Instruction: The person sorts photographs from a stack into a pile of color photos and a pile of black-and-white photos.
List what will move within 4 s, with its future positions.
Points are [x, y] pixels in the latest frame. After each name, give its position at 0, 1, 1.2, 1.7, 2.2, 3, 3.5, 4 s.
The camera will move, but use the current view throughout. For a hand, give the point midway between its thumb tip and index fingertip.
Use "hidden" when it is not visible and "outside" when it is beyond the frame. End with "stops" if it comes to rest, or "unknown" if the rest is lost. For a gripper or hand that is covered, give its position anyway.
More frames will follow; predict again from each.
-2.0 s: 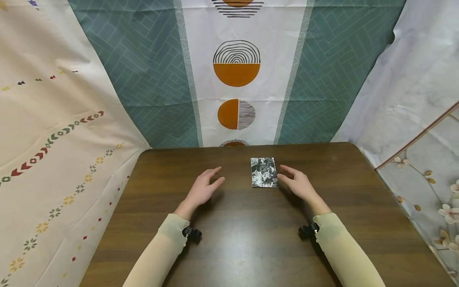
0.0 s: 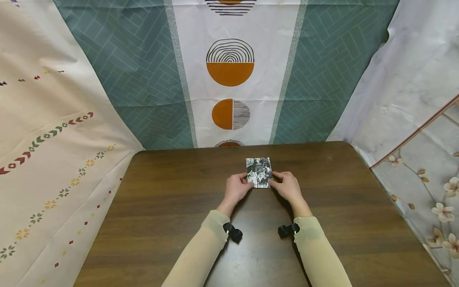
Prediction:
black-and-white photo with busy mottled pattern: [259, 172] [259, 172] [259, 171] [258, 168] [259, 168] [241, 168] [209, 171] [187, 174]
left hand: [248, 179] [248, 178] [248, 177] [247, 175] [247, 176] [228, 174] [197, 181] [175, 185]
right hand: [270, 177] [269, 175] [269, 175] [269, 173] [268, 173] [249, 175] [216, 180] [194, 182]

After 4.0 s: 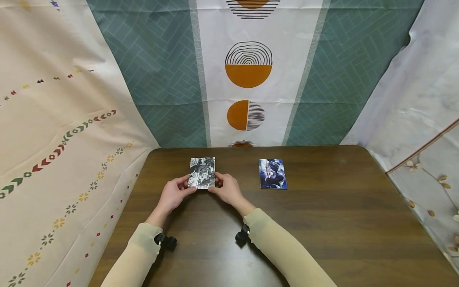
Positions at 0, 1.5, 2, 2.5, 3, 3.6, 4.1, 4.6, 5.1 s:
black-and-white photo with busy mottled pattern: [202, 172] [191, 175] stops
left hand: [190, 182] [177, 179] [177, 180] [177, 180] [176, 178] [187, 175] [236, 179] [258, 178] [259, 176]
right hand: [209, 180] [198, 178] [197, 179] [197, 179] [198, 179] [214, 179] [269, 168] [282, 173] [283, 174]

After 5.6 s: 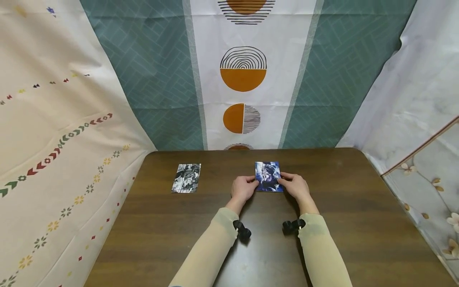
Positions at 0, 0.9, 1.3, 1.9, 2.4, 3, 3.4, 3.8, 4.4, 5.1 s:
blue and purple color photo: [268, 176] [268, 176] [269, 175] [267, 174] [255, 181] [235, 195] stops
left hand: [255, 179] [255, 179] [255, 179] [254, 179] [242, 188] [222, 201] stops
right hand: [278, 176] [279, 176] [279, 176] [278, 176] [265, 183] [245, 197] stops

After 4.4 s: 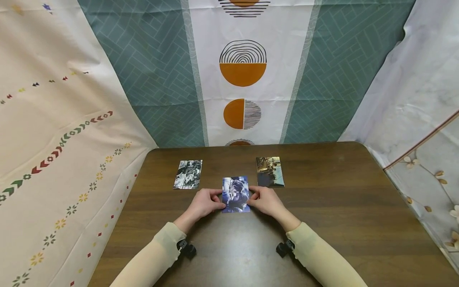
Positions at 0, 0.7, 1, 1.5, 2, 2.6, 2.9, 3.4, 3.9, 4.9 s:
left hand: [222, 199] [222, 199] [222, 198] [222, 195] [232, 191] [253, 182] [258, 177] stops
right hand: [245, 195] [245, 195] [245, 195] [250, 193] [268, 185] [278, 178] [280, 175] stops

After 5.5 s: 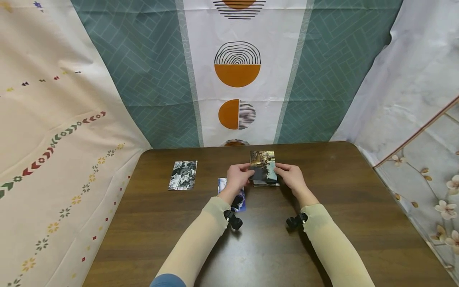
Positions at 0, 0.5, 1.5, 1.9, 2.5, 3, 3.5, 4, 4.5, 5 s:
brown and teal color photo: [263, 166] [256, 168] [242, 179] [236, 185] [231, 193] stops
left hand: [251, 168] [243, 169] [228, 182] [222, 188] [216, 196] stops
right hand: [273, 166] [266, 168] [252, 179] [245, 186] [240, 195] stops

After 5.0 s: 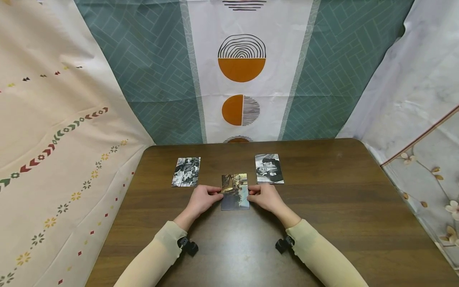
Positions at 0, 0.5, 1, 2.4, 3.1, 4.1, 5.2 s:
black-and-white photo with large dark patches: [269, 168] [269, 168] [269, 168] [269, 169] [269, 169] [269, 167] [256, 166]
left hand: [220, 194] [220, 195] [221, 189] [256, 172] [258, 174] [257, 171] [242, 168]
right hand: [245, 194] [245, 193] [247, 191] [279, 169] [279, 170] [279, 169] [267, 169]

